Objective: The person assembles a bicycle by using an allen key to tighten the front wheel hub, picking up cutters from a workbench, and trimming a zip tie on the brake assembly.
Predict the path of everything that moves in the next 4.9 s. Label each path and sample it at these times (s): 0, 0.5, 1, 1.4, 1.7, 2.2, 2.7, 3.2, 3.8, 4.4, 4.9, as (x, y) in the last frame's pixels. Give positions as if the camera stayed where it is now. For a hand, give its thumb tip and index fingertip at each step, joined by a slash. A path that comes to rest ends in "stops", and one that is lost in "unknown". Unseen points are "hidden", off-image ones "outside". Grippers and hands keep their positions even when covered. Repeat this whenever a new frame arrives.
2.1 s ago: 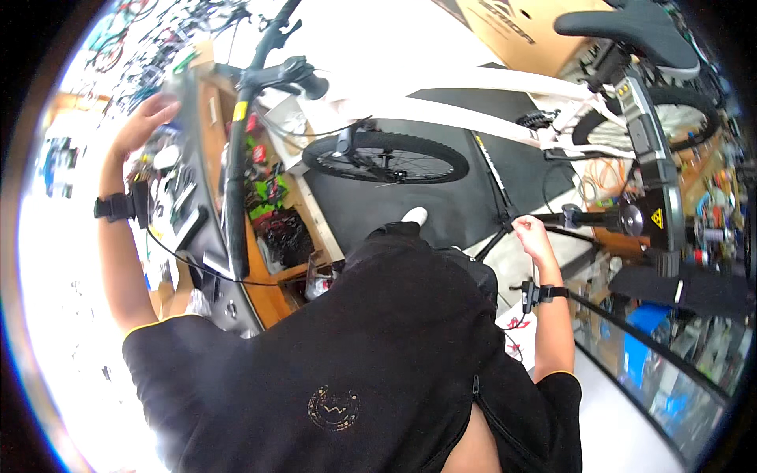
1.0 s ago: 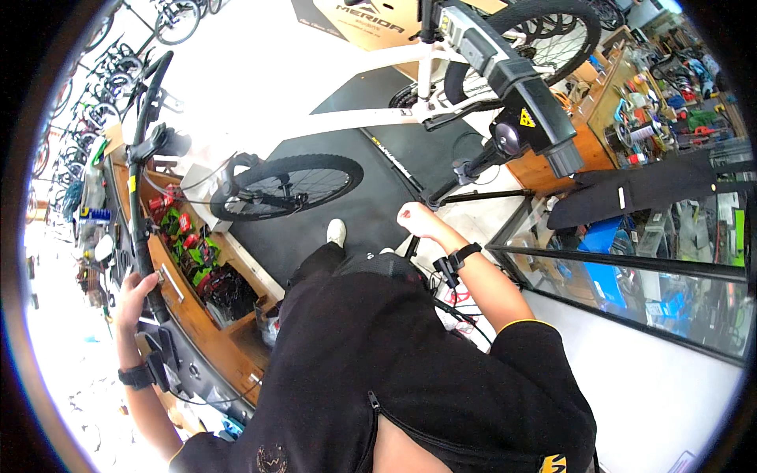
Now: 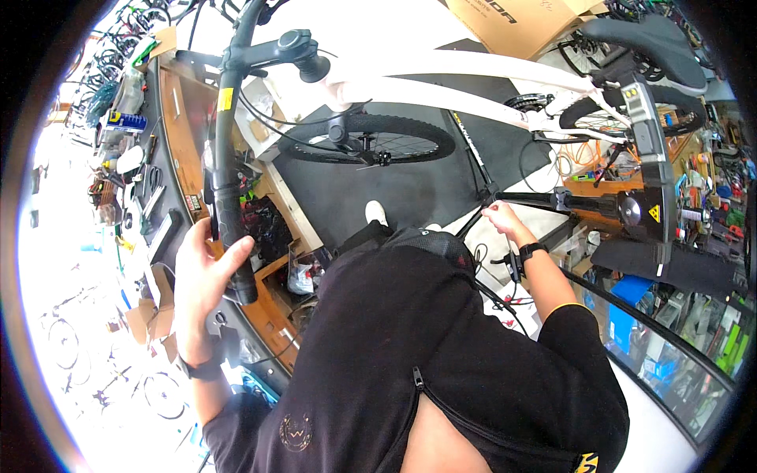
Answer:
silver allen key: (486, 208) hidden hidden hidden (307, 248) (270, 274) (237, 298) (210, 319) (220, 320) stops
left hand: (247, 241)/(223, 230) (246, 254)/(218, 226) (243, 321)/(235, 317) (242, 327)/(231, 327) (227, 311)/(224, 308) (226, 315)/(225, 310) (223, 311)/(223, 309) (213, 331)/(217, 337) (245, 341)/(249, 346) (241, 280)/(244, 285) (266, 172)/(263, 171)
right hand: (479, 209)/(486, 216) (433, 186)/(439, 191) (443, 186)/(451, 191) (382, 218)/(386, 214) (315, 245)/(320, 240) (275, 271)/(280, 265) (261, 274)/(267, 269) (218, 326)/(224, 321) (240, 318)/(239, 314) (294, 227)/(296, 220) (231, 287)/(267, 231)

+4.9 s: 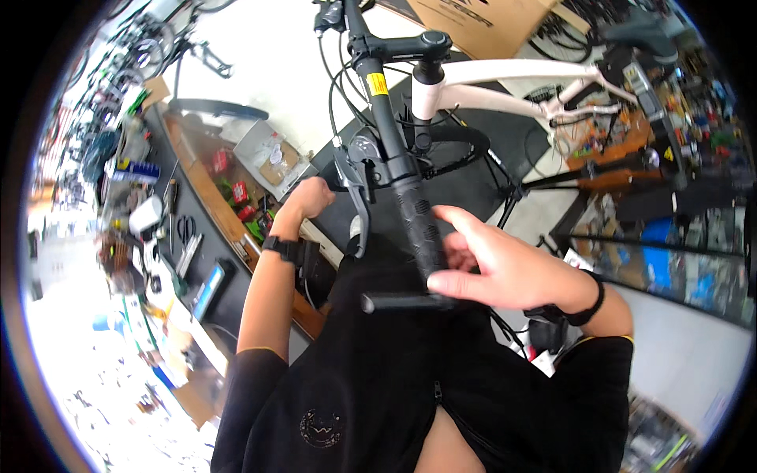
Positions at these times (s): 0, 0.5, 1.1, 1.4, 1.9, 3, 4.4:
left hand: (331, 197)/(323, 198) (308, 182)/(308, 181) (295, 144)/(291, 148) (284, 117)/(282, 122) (241, 102)/(240, 106) (244, 93)/(241, 95) (303, 39)/(299, 39)
right hand: (435, 288)/(436, 224) (461, 293)/(472, 234) (472, 297)/(484, 251) (470, 305)/(494, 270) (507, 356)/(510, 364) (370, 276)/(365, 279) (320, 209)/(317, 212)

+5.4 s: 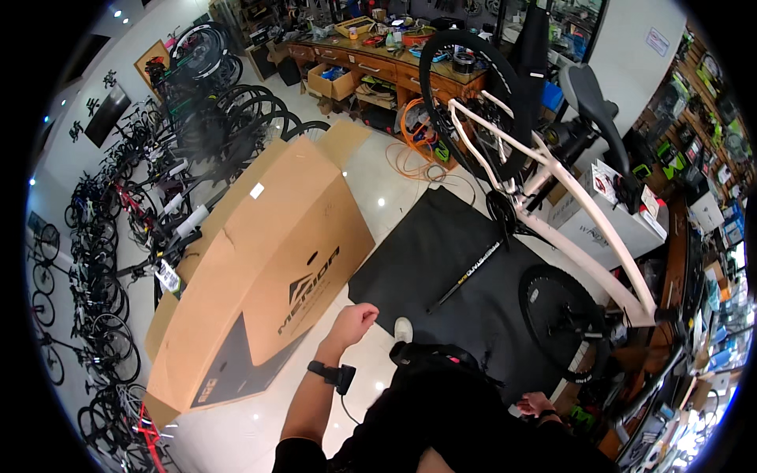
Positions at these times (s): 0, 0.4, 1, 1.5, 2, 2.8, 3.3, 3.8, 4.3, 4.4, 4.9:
blue-handled cable cutters: hidden hidden (452, 4) (452, 4) (452, 4) (452, 4) (452, 4) (453, 5) (449, 2) outside outside
left hand: (376, 317)/(377, 314) (353, 187)/(356, 184) (399, 103)/(399, 103) (377, 77)/(379, 76) (370, 61)/(371, 60) (423, 8)/(427, 8) (448, 12)/(444, 11) (451, 11)/(447, 9) (446, 8)/(442, 7) (446, 5)/(443, 4) outside
right hand: (524, 394)/(523, 398) (506, 311)/(503, 313) (481, 298)/(478, 301) (453, 254)/(451, 255) (431, 215)/(429, 220) (411, 185)/(407, 184) (369, 147)/(365, 151) (334, 126)/(330, 132) (345, 118)/(341, 123) (348, 123)/(345, 128) (390, 158)/(388, 162)

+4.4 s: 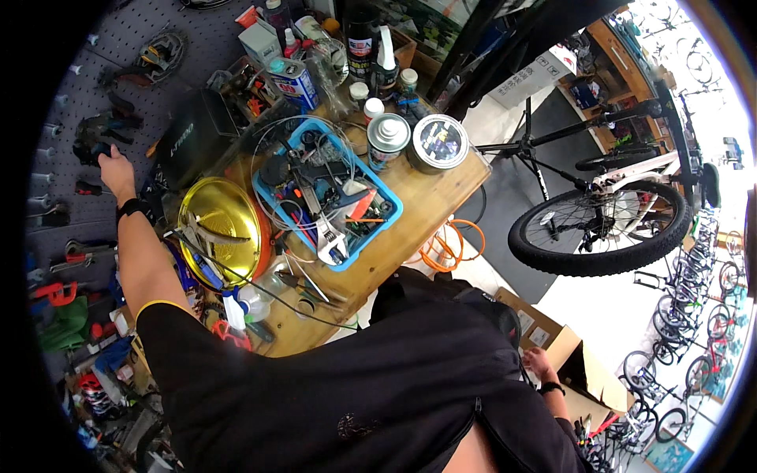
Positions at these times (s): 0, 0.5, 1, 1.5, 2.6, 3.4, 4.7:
blue-handled cable cutters: (101, 135) hidden outside outside (709, 271) (685, 281) (701, 202)
right hand: (526, 350)/(524, 352) (548, 292)/(544, 293) (556, 307)/(555, 302) (565, 338)/(568, 338) (588, 326)/(581, 330) (665, 312)/(662, 309) (694, 203)/(691, 200)

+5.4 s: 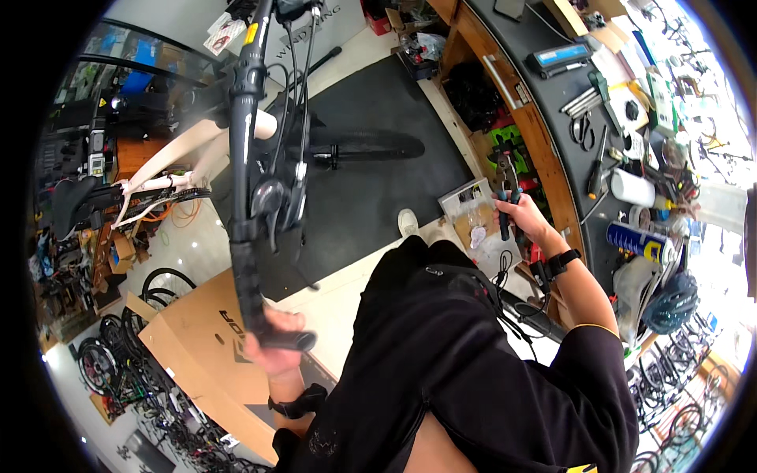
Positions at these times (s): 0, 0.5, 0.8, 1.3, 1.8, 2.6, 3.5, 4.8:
blue-handled cable cutters: (509, 193) (495, 182) (463, 164) hidden hidden (411, 145) (357, 143) (357, 129)
black bicycle handlebar with steering assembly: (248, 80) (205, 142) (191, 172) (209, 190) (193, 177) (214, 139) hidden hidden
left hand: (238, 337)/(277, 328) (136, 315)/(152, 274) (133, 290)/(145, 271) (139, 300)/(148, 283) (138, 332)/(148, 295) (394, 265)/(377, 259) (386, 272)/(373, 269) (383, 264)/(379, 260)
right hand: (498, 201)/(498, 205) (492, 192)/(490, 184) (475, 172)/(462, 160) (402, 138)/(398, 131) (393, 133)/(391, 129) (425, 150)/(411, 140) (365, 144)/(363, 144) (366, 123)/(366, 125)

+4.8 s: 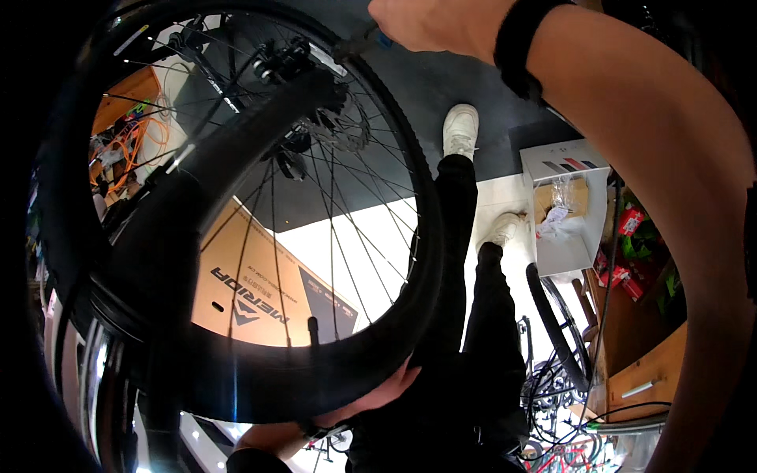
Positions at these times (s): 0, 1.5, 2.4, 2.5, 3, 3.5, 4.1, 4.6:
blue-handled cable cutters: (378, 35) (585, 152) (372, 62) (367, 56) (355, 52) (354, 50) (344, 46) (386, 40)
left hand: (417, 372)/(411, 360) outside (269, 69)/(267, 62) (272, 71)/(269, 62) (290, 68)/(285, 65) (291, 71)/(284, 66) (301, 73)/(295, 70) (305, 67)/(303, 65)
right hand: (408, 23)/(410, 22) (557, 142)/(561, 139) (331, 73)/(340, 76) (324, 69)/(331, 72) (317, 71)/(321, 73) (314, 68)/(318, 71) (313, 66)/(316, 70) (392, 48)/(375, 34)

